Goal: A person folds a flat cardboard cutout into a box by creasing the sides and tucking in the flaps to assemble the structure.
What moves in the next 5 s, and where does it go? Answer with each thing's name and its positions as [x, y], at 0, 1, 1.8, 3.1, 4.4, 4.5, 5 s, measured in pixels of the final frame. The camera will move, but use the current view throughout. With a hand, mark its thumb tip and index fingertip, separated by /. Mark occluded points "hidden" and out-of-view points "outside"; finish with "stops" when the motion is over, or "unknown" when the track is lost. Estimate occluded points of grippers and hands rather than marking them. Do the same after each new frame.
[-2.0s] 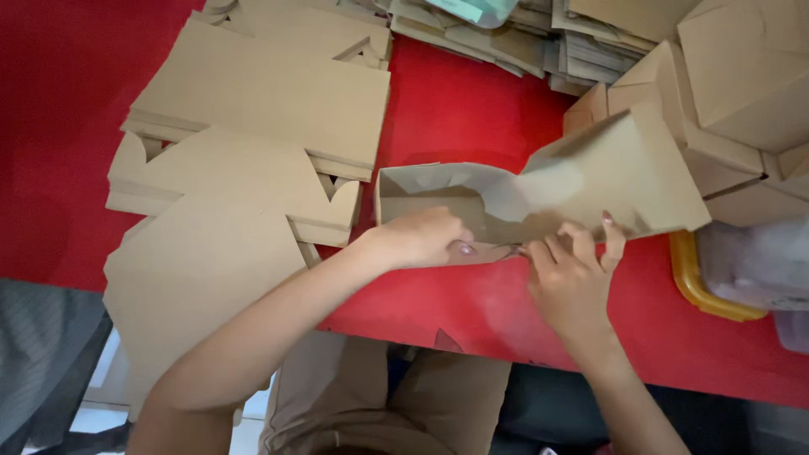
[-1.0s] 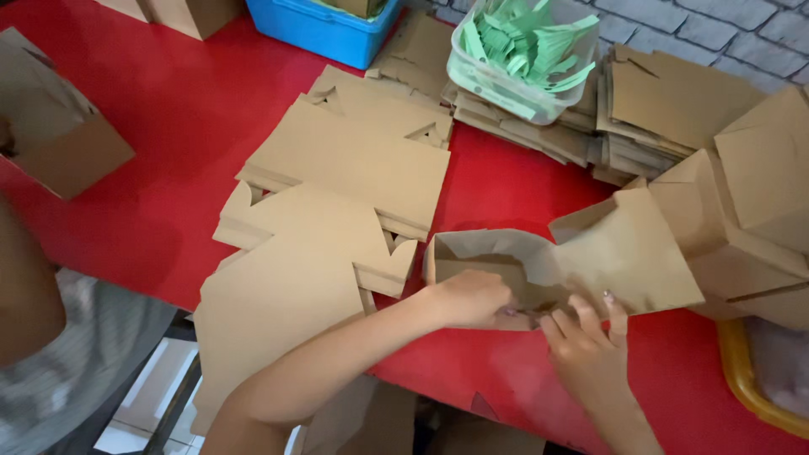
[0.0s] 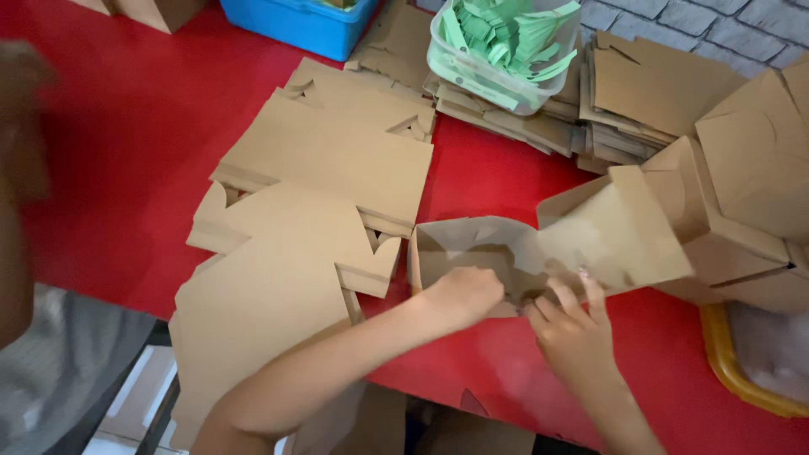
brown cardboard box with hinged lid: [533, 257] [551, 261] [551, 263] [555, 266] [548, 257] [543, 257] [540, 257]
left hand: [475, 295]/[481, 305] [482, 301]/[483, 305] [477, 294]/[488, 297] [488, 304]/[481, 308] [485, 307]/[498, 316] [477, 303]/[483, 313] [470, 284]/[477, 287]
right hand: [544, 304]/[533, 311] [550, 320]/[527, 313] [534, 301]/[521, 307] [535, 305]/[528, 308] [543, 308]/[528, 319] [535, 310]/[511, 311] [487, 316]/[506, 281]

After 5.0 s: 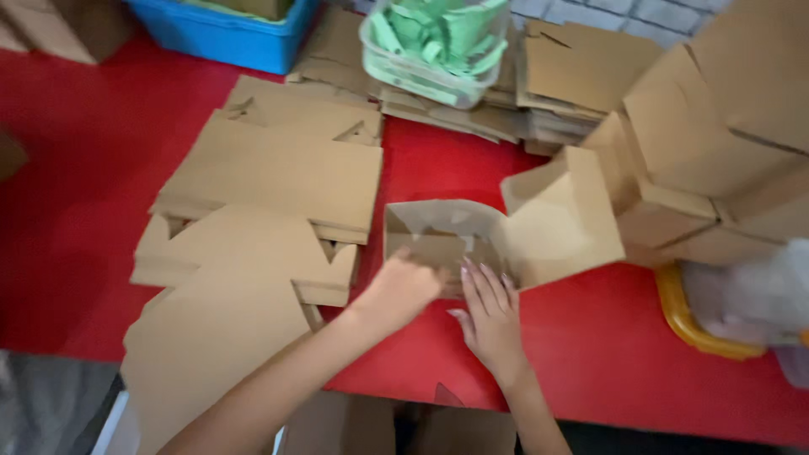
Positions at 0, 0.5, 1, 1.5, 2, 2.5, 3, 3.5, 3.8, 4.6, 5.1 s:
brown cardboard box with hinged lid: [493, 243] [499, 246] [509, 223] [474, 234] [467, 238] [460, 271] [462, 273] [465, 281] [467, 282] [477, 270] [472, 275]
left hand: [430, 278]/[438, 280] [417, 307]/[414, 187] [439, 338]/[433, 228] [441, 234]/[425, 207] [421, 274]/[418, 217] [411, 195]/[426, 217] [403, 189]/[424, 200] [425, 262]/[425, 218] [428, 257]/[430, 235] [448, 301]/[439, 264] [437, 295]/[439, 274]
right hand: [451, 308]/[463, 271] [499, 304]/[605, 276] [542, 227]/[556, 212] [476, 224]/[494, 213] [481, 240]/[495, 220] [477, 236]/[465, 230] [481, 219]/[475, 197] [498, 289]/[525, 206] [506, 290]/[525, 237] [500, 305]/[515, 253] [500, 311]/[510, 264]

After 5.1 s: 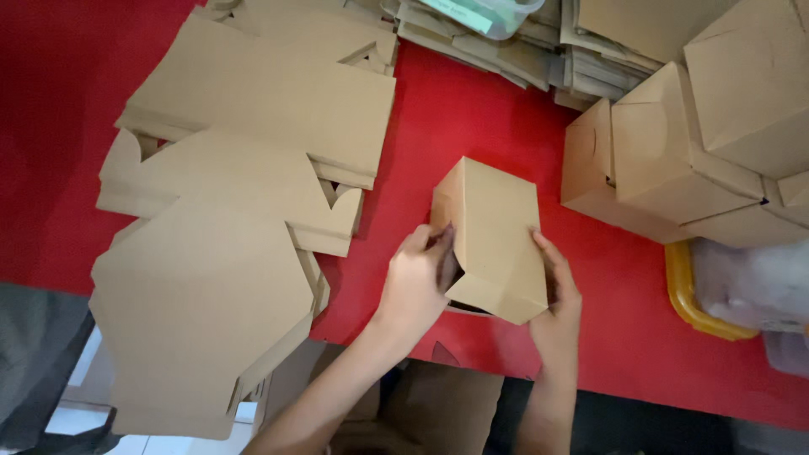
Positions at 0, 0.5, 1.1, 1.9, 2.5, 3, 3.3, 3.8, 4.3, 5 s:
left hand: [448, 257]/[452, 234] [442, 261]/[443, 237] [444, 266]/[448, 235] [462, 322]/[453, 235] [484, 313]/[482, 247] [485, 312]/[478, 244] [483, 311]/[476, 245] [482, 315]/[474, 243] [477, 308]/[485, 248] [456, 285]/[472, 262]
right hand: [516, 282]/[537, 233] [521, 284]/[535, 234] [523, 282]/[540, 234] [520, 293]/[535, 241] [519, 287]/[532, 239] [519, 291]/[533, 237] [523, 300]/[536, 237] [520, 325]/[537, 248] [520, 309]/[524, 277] [508, 308]/[513, 282]

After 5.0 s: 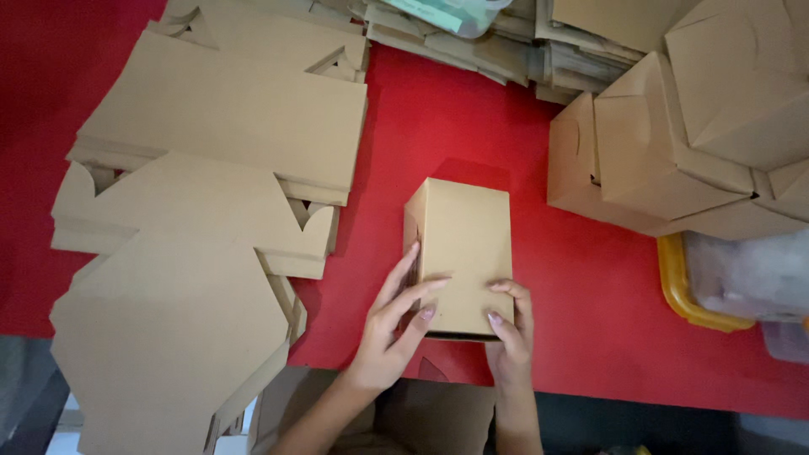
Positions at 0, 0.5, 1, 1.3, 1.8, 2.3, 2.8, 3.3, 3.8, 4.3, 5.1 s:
brown cardboard box with hinged lid: [461, 257] [471, 260] [459, 257] [462, 263] [481, 286] [473, 259] outside outside outside outside outside
left hand: [430, 306]/[447, 280] [463, 240]/[443, 190] [455, 235]/[432, 187] [441, 242]/[420, 185] [456, 318]/[418, 246] [458, 325]/[403, 249] [597, 61]/outside outside outside outside [137, 201]/[120, 171]
right hand: [492, 319]/[496, 291] [497, 231]/[524, 189] [461, 229]/[484, 184] [461, 237]/[490, 188] [505, 349]/[517, 315] [527, 296]/[515, 261] [523, 291]/[529, 269] [512, 302]/[504, 290] [494, 312]/[494, 295] [517, 316]/[513, 302] [314, 249]/[308, 198]

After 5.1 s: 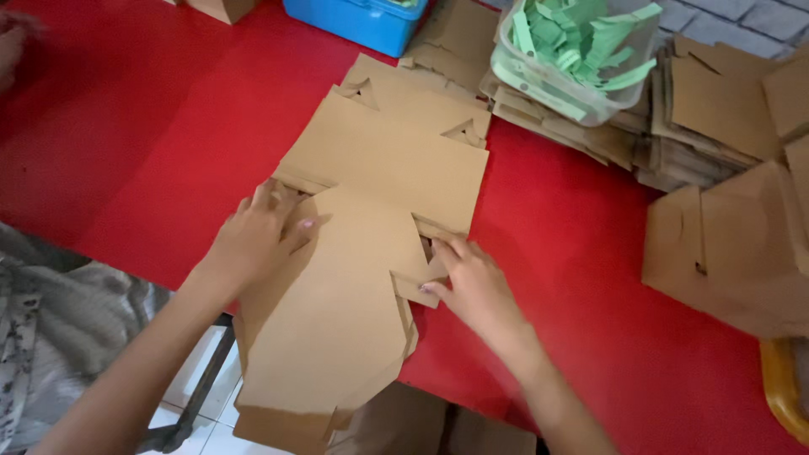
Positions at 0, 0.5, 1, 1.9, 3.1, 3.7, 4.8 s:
flat brown cardboard box cutout: [354, 215] [360, 218] [366, 212] [547, 176] [509, 294] [560, 298] [539, 275]
left hand: [311, 227]/[298, 200] [305, 220]/[293, 208] [268, 201]/[279, 202] [365, 38]/[365, 104] [498, 451]/[506, 368] [554, 441]/[570, 382] [521, 294]/[520, 257]
right hand: [428, 290]/[431, 246] [437, 294]/[439, 271] [439, 225]/[449, 237] [745, 75]/[715, 43] outside/[516, 417] [551, 396]/[553, 392] [526, 299]/[550, 275]

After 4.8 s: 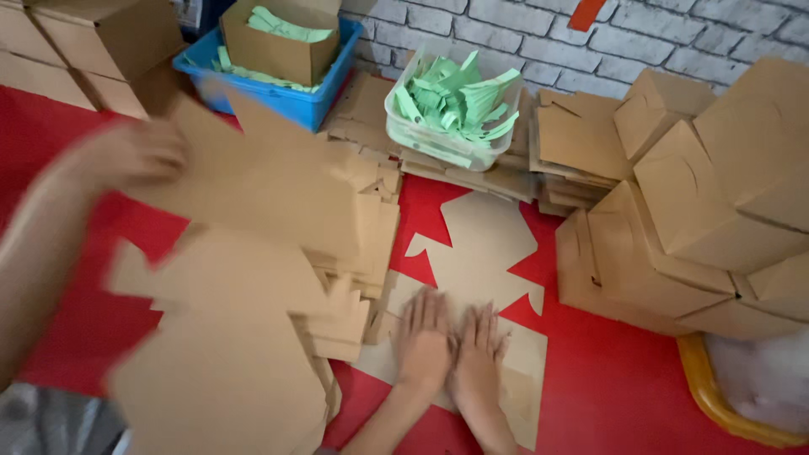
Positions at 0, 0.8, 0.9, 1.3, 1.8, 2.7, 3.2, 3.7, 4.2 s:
flat brown cardboard box cutout: [465, 310] [467, 311] [467, 312] [471, 320] [470, 320] [479, 319] [474, 317] [468, 324] [466, 317]
left hand: [449, 331]/[441, 295] [450, 335]/[435, 335] [449, 336]/[434, 337] [441, 366]/[429, 370] [441, 401]/[406, 351] [483, 375]/[474, 339] [451, 390]/[462, 363] [458, 449]/[474, 415] [415, 395]/[446, 398]
right hand: [452, 335]/[472, 308] [466, 358]/[479, 347] [463, 360]/[475, 360] [466, 402]/[495, 433] [455, 418]/[520, 399] [515, 377]/[533, 359] [528, 403]/[533, 387] [525, 450]/[559, 402] [506, 431]/[493, 417]

